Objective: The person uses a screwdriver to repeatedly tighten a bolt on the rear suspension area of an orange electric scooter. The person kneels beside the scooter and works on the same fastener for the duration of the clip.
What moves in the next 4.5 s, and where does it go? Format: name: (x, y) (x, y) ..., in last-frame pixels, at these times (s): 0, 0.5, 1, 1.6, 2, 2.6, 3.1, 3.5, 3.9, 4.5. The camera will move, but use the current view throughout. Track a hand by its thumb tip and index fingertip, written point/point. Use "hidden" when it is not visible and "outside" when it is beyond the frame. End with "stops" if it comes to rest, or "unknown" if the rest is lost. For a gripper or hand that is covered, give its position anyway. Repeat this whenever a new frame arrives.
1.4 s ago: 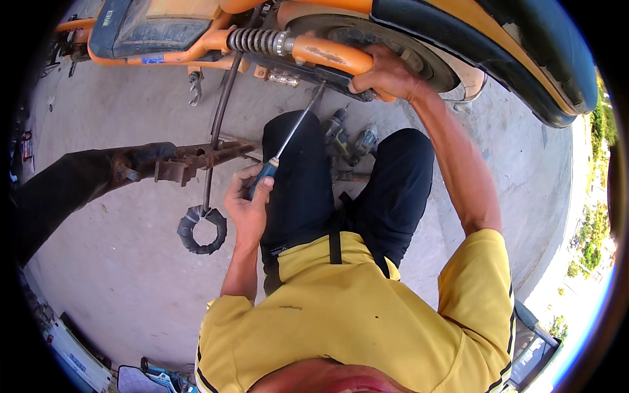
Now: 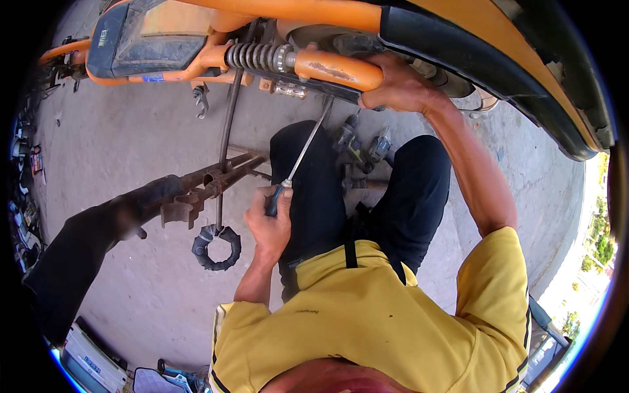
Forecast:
blue-handled screwdriver: (298, 162) (295, 158) (297, 161) (297, 158) (297, 157) (300, 163) (302, 163) (296, 161) (303, 164) (284, 162)
left hand: (287, 190)/(278, 193) (288, 181)/(277, 184) (283, 185)/(279, 195) (277, 178)/(284, 187) (291, 185)/(280, 179) (283, 180)/(291, 189) (300, 197)/(290, 185) (292, 189)/(283, 189) (281, 182)/(300, 194) (266, 195)/(264, 197)
right hand: (362, 99)/(347, 66) (361, 98)/(352, 70) (363, 102)/(345, 66) (364, 102)/(357, 81) (358, 101)/(347, 70) (359, 97)/(353, 73) (356, 96)/(353, 69) (357, 103)/(345, 73) (357, 101)/(344, 73) (356, 137)/(375, 104)

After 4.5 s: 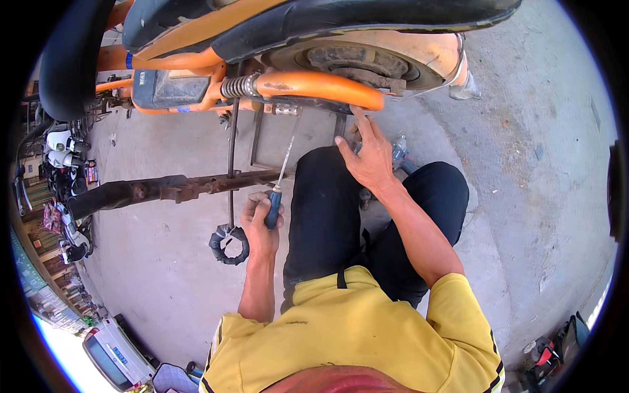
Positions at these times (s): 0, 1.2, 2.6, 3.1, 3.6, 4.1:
blue-handled screwdriver: (283, 171) (242, 187) (248, 105) (255, 109) (286, 177) (289, 185)
left hand: (267, 200)/(266, 201) (264, 210)/(259, 222) (289, 109)/(290, 92) (291, 108)/(290, 97) (286, 214)/(278, 202) (290, 217)/(280, 200)
right hand: (343, 143)/(355, 109) (323, 161)/(334, 114) (330, 143)/(342, 100) (323, 148)/(338, 103) (318, 140)/(325, 104) (314, 149)/(311, 130)

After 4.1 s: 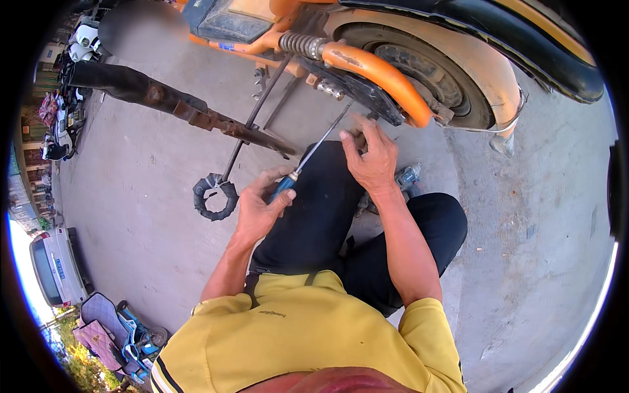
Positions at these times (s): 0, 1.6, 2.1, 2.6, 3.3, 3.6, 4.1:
blue-handled screwdriver: (307, 159) (312, 150) (313, 146) (314, 141) (315, 152) stops
left hand: (294, 192)/(291, 170) (300, 176)/(293, 160) (297, 172)/(293, 163) (298, 166)/(288, 165) (299, 167)/(293, 174) (298, 181)/(290, 170) (303, 178)/(292, 169)
right hand: (347, 135)/(353, 115) (372, 93)/(379, 77) (368, 92)/(373, 78) (368, 90)/(372, 73) (375, 96)/(382, 75) stops

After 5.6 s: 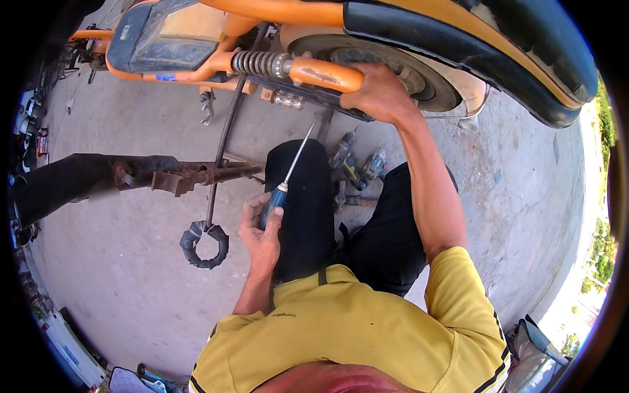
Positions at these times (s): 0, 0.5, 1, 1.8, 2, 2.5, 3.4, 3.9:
blue-handled screwdriver: (292, 169) (293, 174) (293, 169) (293, 170) (288, 172) (292, 176) (294, 181) (320, 156)
left hand: (278, 207)/(271, 199) (281, 200)/(275, 204) (289, 200)/(276, 194) (288, 203)/(276, 193) (278, 198)/(272, 195) (280, 200)/(282, 199) (317, 195)/(314, 209) (338, 171)/(328, 172)
right hand: (346, 101)/(345, 75) (348, 104)/(344, 79) (346, 102)/(342, 76) (345, 99)/(340, 76) (344, 105)/(340, 76) (337, 96)/(342, 68) (341, 102)/(356, 74) (347, 104)/(359, 74)

